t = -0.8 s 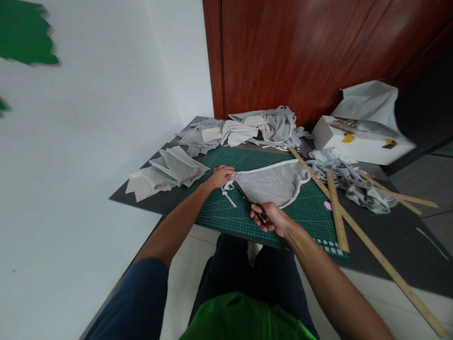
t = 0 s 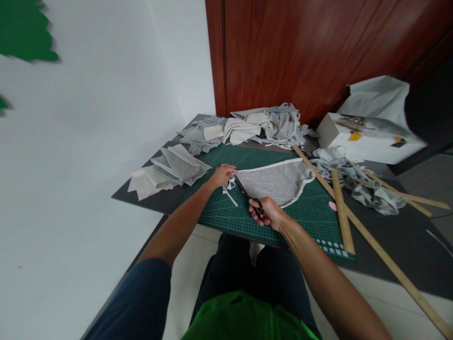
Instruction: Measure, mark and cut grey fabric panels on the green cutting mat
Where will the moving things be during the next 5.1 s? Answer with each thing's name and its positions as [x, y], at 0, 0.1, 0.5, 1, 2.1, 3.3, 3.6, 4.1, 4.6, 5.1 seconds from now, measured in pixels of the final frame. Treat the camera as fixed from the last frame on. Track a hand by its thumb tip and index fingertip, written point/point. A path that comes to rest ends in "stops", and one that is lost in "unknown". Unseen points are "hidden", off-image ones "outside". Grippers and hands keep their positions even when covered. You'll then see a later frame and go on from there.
black scissors: [250, 199] [250, 199] [249, 199] [248, 196] [248, 194] [295, 193] [294, 194] [291, 189] [285, 185] [284, 185]
grey fabric panel with white edging: [276, 182] [276, 182] [276, 182] [277, 182] [277, 181] [276, 182] [263, 172] [277, 168] [274, 172] [274, 172]
left hand: [230, 172]/[238, 173] [230, 172]/[237, 173] [229, 172]/[237, 172] [229, 173]/[237, 172] [229, 173]/[236, 172] [280, 197]/[282, 183] [280, 181]/[268, 172] [277, 181]/[278, 173] [254, 190]/[257, 187] [262, 192]/[258, 190]
right hand: [248, 200]/[250, 210] [248, 199]/[250, 210] [247, 200]/[250, 208] [246, 198]/[249, 206] [246, 197]/[249, 202] [289, 192]/[290, 198] [288, 193]/[288, 198] [286, 189]/[287, 195] [281, 190]/[283, 196] [280, 191]/[282, 198]

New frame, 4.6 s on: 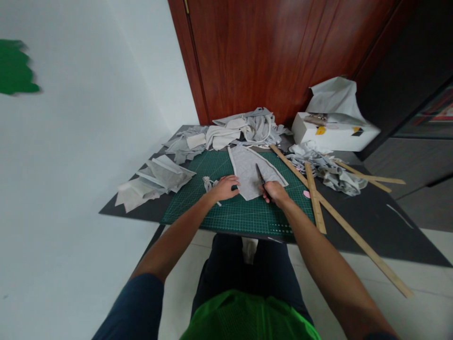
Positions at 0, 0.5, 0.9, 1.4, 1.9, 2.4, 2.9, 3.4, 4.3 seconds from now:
black scissors: [263, 182] [261, 182] [262, 181] [262, 181] [259, 195] [255, 199] [254, 214] [252, 212] [256, 223]
left hand: [237, 190]/[240, 187] [244, 191]/[240, 190] [238, 195]/[239, 193] stops
right hand: [261, 187]/[262, 192] [260, 188]/[261, 194] [260, 188]/[262, 194] [259, 188]/[262, 195] [253, 205]/[258, 210] [249, 215]/[252, 218] [251, 228]/[252, 227] [248, 226]/[250, 228] [255, 233]/[259, 239]

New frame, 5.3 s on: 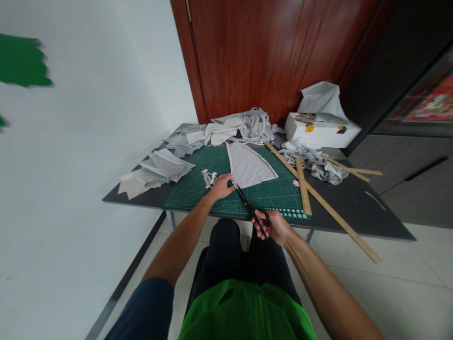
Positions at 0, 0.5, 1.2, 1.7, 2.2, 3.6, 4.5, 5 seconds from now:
left hand: [232, 188]/[234, 183] [233, 188]/[236, 182] [234, 188]/[237, 185] [235, 189]/[237, 191] [235, 189]/[235, 193] [236, 185]/[238, 186] [232, 186]/[234, 185] [232, 186]/[234, 186]
right hand: [254, 211]/[254, 221] [252, 211]/[253, 221] [256, 211]/[256, 220] [257, 211]/[256, 221] [253, 212]/[254, 223] [251, 213]/[253, 222] [248, 211]/[250, 220] [245, 209]/[247, 218]

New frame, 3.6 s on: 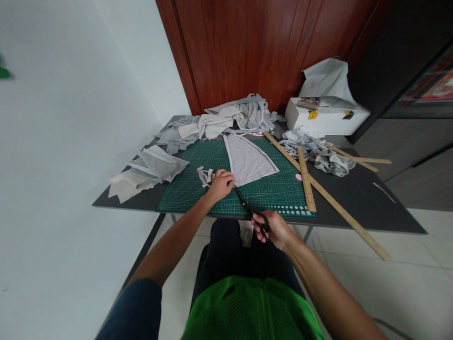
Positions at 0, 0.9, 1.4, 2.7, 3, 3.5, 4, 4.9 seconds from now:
black scissors: [249, 209] [244, 205] [243, 203] [244, 200] [243, 200] [243, 200] [240, 196] [236, 192]
left hand: [233, 182]/[236, 183] [229, 183]/[232, 182] [229, 183]/[232, 183] [229, 175]/[232, 175] [226, 175]/[230, 175] stops
right hand: [250, 214]/[253, 224] [247, 212]/[249, 221] [244, 209]/[247, 219] [244, 210]/[247, 215] [245, 207]/[248, 215] [243, 205]/[246, 214] [240, 202]/[242, 210] [238, 199]/[239, 206]

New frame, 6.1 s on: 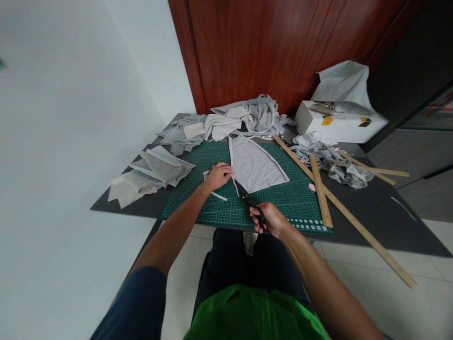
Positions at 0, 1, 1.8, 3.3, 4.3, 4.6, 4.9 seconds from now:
black scissors: [248, 201] [244, 196] [244, 193] [241, 189] [239, 184] stops
left hand: [230, 174]/[233, 175] [229, 175]/[231, 175] [229, 174]/[231, 177] [226, 169]/[229, 169] [231, 162]/[227, 166] [226, 161]/[231, 158] [225, 163]/[227, 164]
right hand: [250, 211]/[251, 216] [245, 203]/[247, 210] [242, 201]/[244, 207] [241, 195]/[242, 200] [238, 192]/[239, 195] stops

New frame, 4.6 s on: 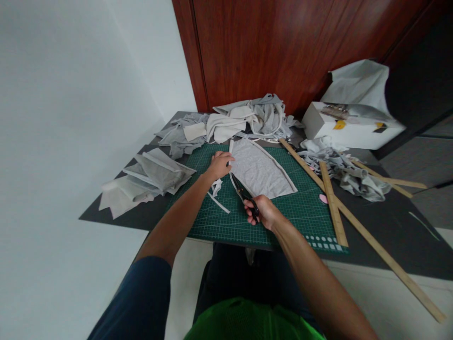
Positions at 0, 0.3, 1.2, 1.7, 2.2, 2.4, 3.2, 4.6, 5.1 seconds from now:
black scissors: [245, 195] [244, 194] [241, 190] [239, 187] [239, 185] [239, 184] [237, 181] [234, 175] [232, 173]
left hand: [229, 166]/[235, 162] [228, 168]/[231, 169] [225, 168]/[228, 169] [225, 168]/[227, 170] [229, 162]/[226, 168] [226, 160]/[225, 162] [222, 161]/[224, 161] [221, 159]/[223, 162] [220, 152]/[222, 152]
right hand: [245, 205]/[247, 208] [245, 203]/[247, 208] [242, 197]/[243, 202] [239, 193]/[240, 198] [239, 194]/[240, 197] [238, 195]/[240, 197] [239, 188]/[239, 194] [232, 182]/[233, 184] [233, 185]/[236, 188]

